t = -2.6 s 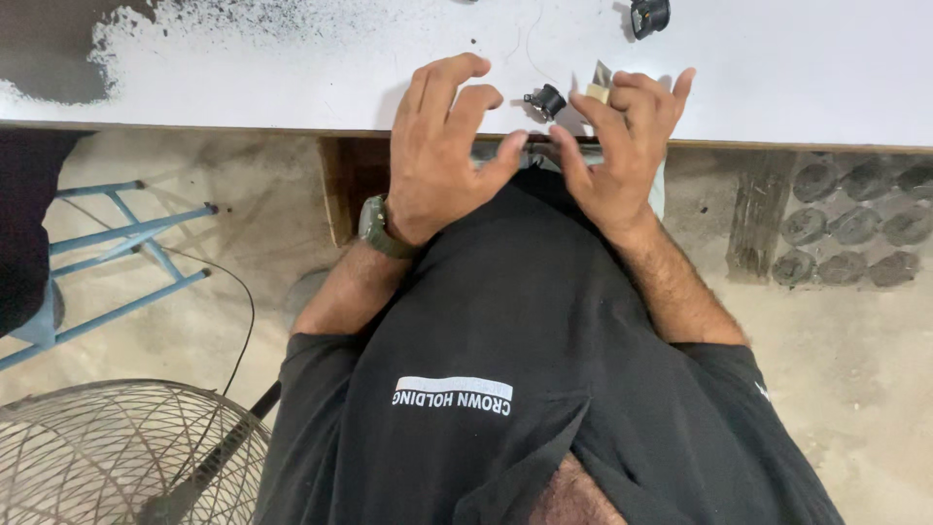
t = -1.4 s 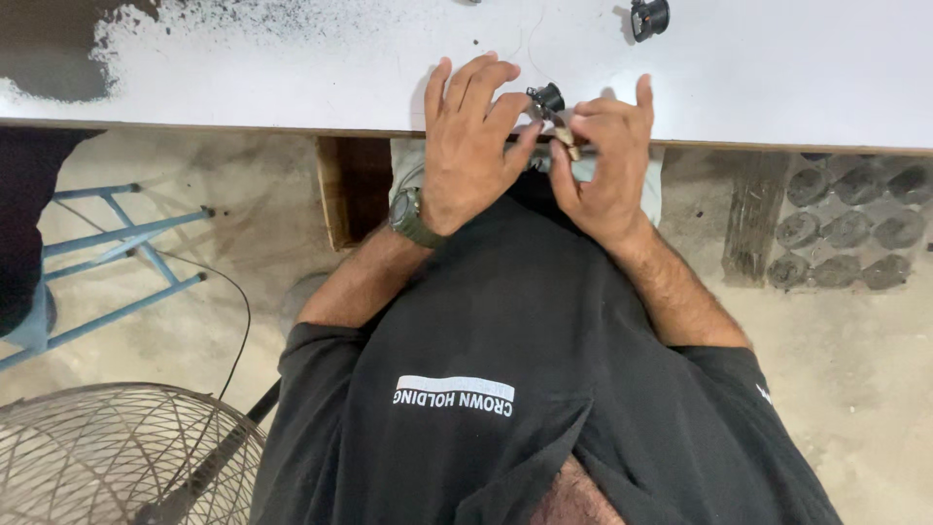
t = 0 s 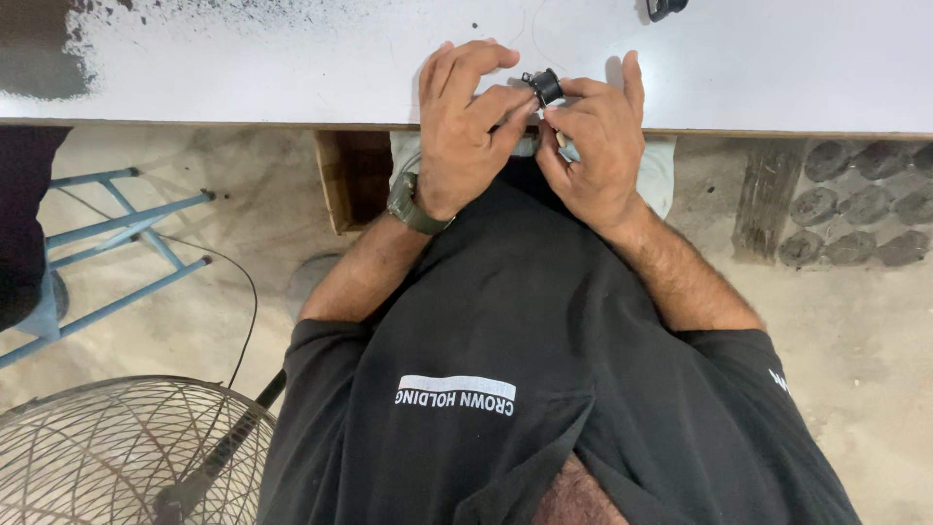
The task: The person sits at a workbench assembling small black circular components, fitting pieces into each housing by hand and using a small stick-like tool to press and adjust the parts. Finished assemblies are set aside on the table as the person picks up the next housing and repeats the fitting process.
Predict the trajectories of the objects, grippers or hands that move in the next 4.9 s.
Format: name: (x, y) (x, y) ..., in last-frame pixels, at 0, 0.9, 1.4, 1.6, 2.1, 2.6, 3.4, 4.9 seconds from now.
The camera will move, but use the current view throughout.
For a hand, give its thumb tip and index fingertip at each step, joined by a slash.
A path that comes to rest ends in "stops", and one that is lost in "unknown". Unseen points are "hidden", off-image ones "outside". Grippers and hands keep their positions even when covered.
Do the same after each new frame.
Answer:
small blade with taped handle: (558, 133) (571, 86) (578, 59) (575, 66) (570, 70) (566, 73) (561, 70) (569, 122)
left hand: (525, 107)/(521, 95) (519, 99)/(515, 90) (525, 99)/(532, 80) (519, 108)/(526, 89) (492, 93)/(492, 87) (502, 102)/(505, 93) (509, 99)/(513, 88) (536, 89)/(527, 82)
right hand: (550, 125)/(553, 116) (558, 112)/(552, 111) (553, 112)/(562, 79) (551, 114)/(559, 85) (548, 122)/(555, 91) (543, 122)/(553, 93) (542, 128)/(548, 94) (562, 119)/(571, 114)

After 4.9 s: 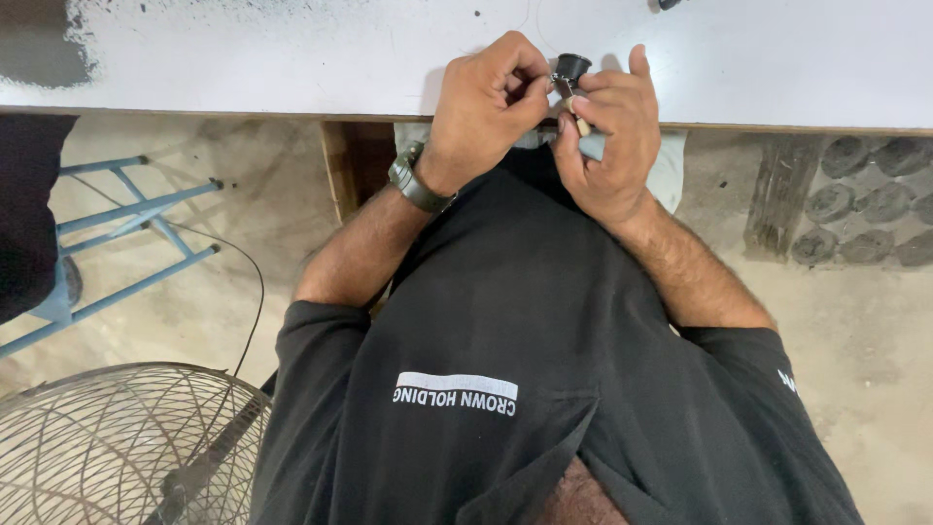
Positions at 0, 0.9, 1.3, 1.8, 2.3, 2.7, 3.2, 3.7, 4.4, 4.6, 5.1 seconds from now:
small blade with taped handle: (577, 115) (584, 68) (579, 46) (572, 58) (582, 54) (557, 108) (561, 112) (561, 121) (578, 82) (583, 70) (596, 40)
black round housing: (570, 71) outside stops
right hand: (571, 112)/(580, 107) (586, 98)/(575, 79) (551, 110)/(565, 64) (552, 106)/(561, 76) (556, 104)/(570, 75) (561, 115)/(571, 100) (556, 109)/(558, 97) (552, 113)/(554, 105) (555, 113)/(553, 114) (556, 108)/(553, 112) (564, 104)/(575, 68)

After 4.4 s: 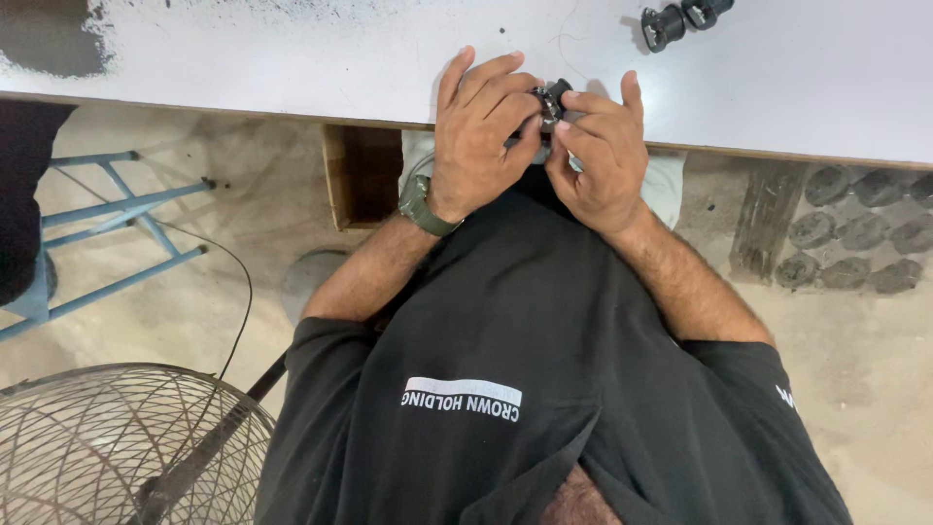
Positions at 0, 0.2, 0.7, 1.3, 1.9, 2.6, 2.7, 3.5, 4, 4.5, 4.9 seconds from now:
small blade with taped handle: (586, 104) (591, 93) (605, 65) (575, 81) (585, 94) (569, 147) (569, 147) (629, 47) (566, 84) (578, 86) (594, 72)
black round housing: (553, 99) (555, 101) (558, 94) (545, 105) (545, 106) (555, 109) (555, 109) outside hidden hidden hidden
black round housing: hidden hidden hidden hidden hidden hidden hidden hidden (527, 127) (547, 115) (562, 95)
left hand: (533, 115)/(534, 110) (533, 117)/(535, 112) (530, 106)/(533, 73) (521, 122)/(534, 106) (521, 111)/(512, 109) (531, 120)/(525, 117) (532, 119)/(526, 117) unknown
right hand: (562, 131)/(561, 133) (563, 127)/(561, 130) (571, 124)/(584, 90) (551, 133)/(564, 102) (562, 128)/(569, 111) (561, 135)/(564, 130) (561, 133)/(563, 129) (627, 62)/(630, 45) (543, 147)/(551, 104) (552, 140)/(563, 108) (558, 120)/(584, 99)

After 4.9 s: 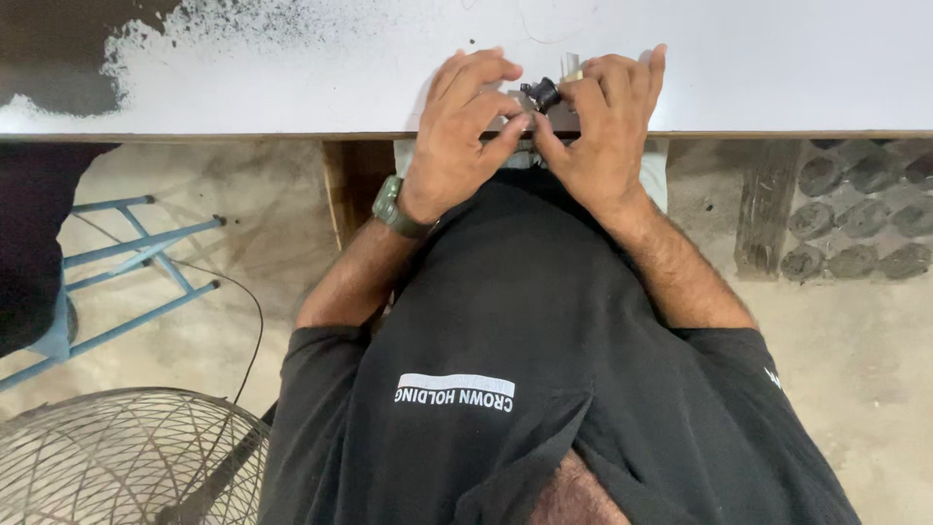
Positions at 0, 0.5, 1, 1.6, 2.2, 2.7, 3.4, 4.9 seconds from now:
small blade with taped handle: (571, 71) (577, 122) (553, 129) (553, 134) (546, 122) (539, 112) (572, 69) (564, 136)
black round housing: (542, 95) (536, 93) (539, 91) (537, 95) (535, 99) (537, 92) (537, 92) (544, 114)
left hand: (522, 123)/(513, 117) (527, 124)/(515, 98) (520, 109)/(519, 101) (515, 112)/(519, 104) (517, 115)/(519, 112) (513, 104)/(505, 88) (510, 108)/(509, 93) (523, 120)/(510, 112)
right hand: (542, 121)/(565, 98) (573, 128)/(583, 115) (548, 123)/(549, 110) (545, 128)/(548, 117) (546, 124)/(541, 123) (554, 123)/(543, 123) (546, 122)/(556, 90) (561, 143)/(567, 130)

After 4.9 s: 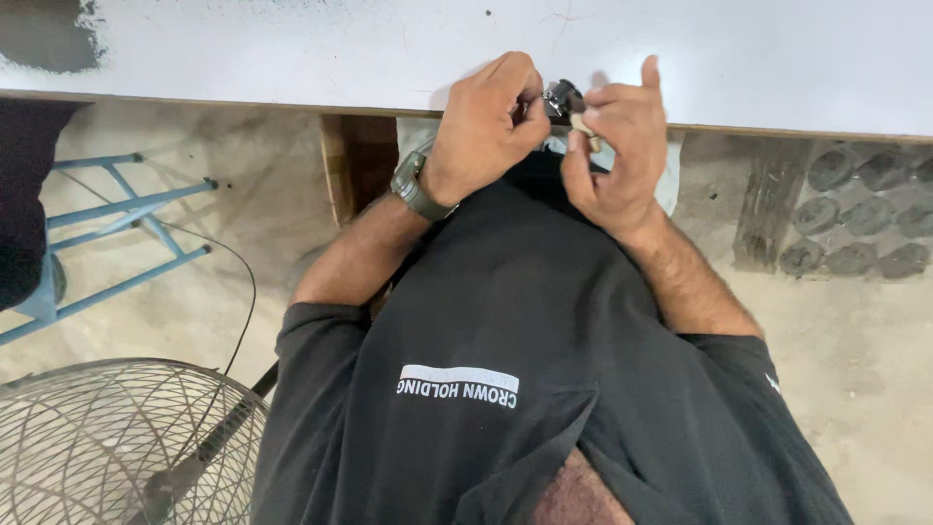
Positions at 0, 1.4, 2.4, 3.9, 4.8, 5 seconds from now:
small blade with taped handle: (582, 124) (633, 56) (599, 62) (547, 123) (588, 44) (571, 54)
left hand: (540, 104)/(527, 95) (519, 16)/outside (526, 107)/(527, 91) (522, 106)/(521, 101) (510, 93)/(515, 54) (506, 91)/(506, 79)
right hand: (577, 130)/(586, 118) (624, 88)/(612, 70) (561, 113)/(576, 90) (552, 129)/(551, 130) (553, 109)/(567, 69) (554, 110)/(556, 73)

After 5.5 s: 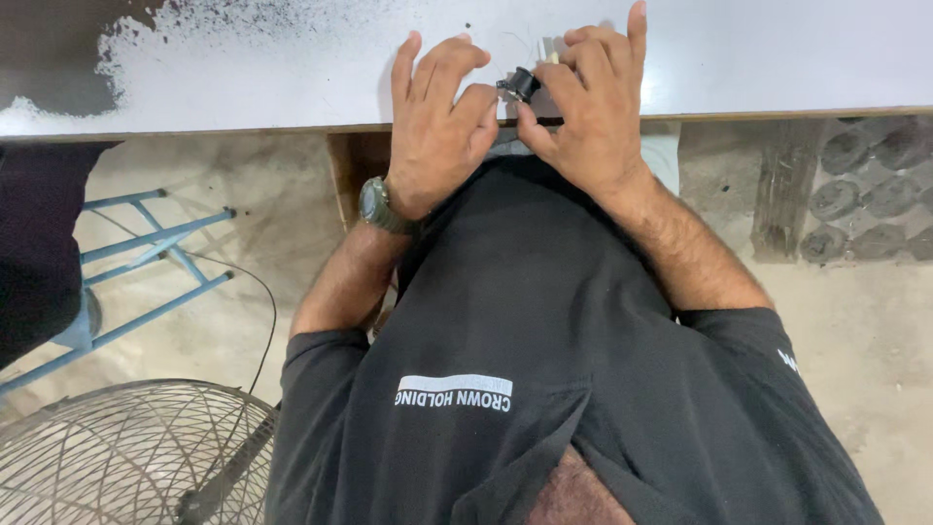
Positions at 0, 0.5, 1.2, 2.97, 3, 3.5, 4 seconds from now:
small blade with taped handle: (551, 55) (543, 61) hidden (776, 44) (774, 45) (855, 35) outside
left hand: (490, 106)/(487, 98) (498, 109)/(503, 96) (502, 102)/(492, 96) outside outside outside outside
right hand: (539, 116)/(542, 79) (527, 118)/(534, 89) (549, 120)/(546, 110) (762, 59)/(798, 41) (759, 61)/(795, 44) (838, 51)/(881, 39) outside

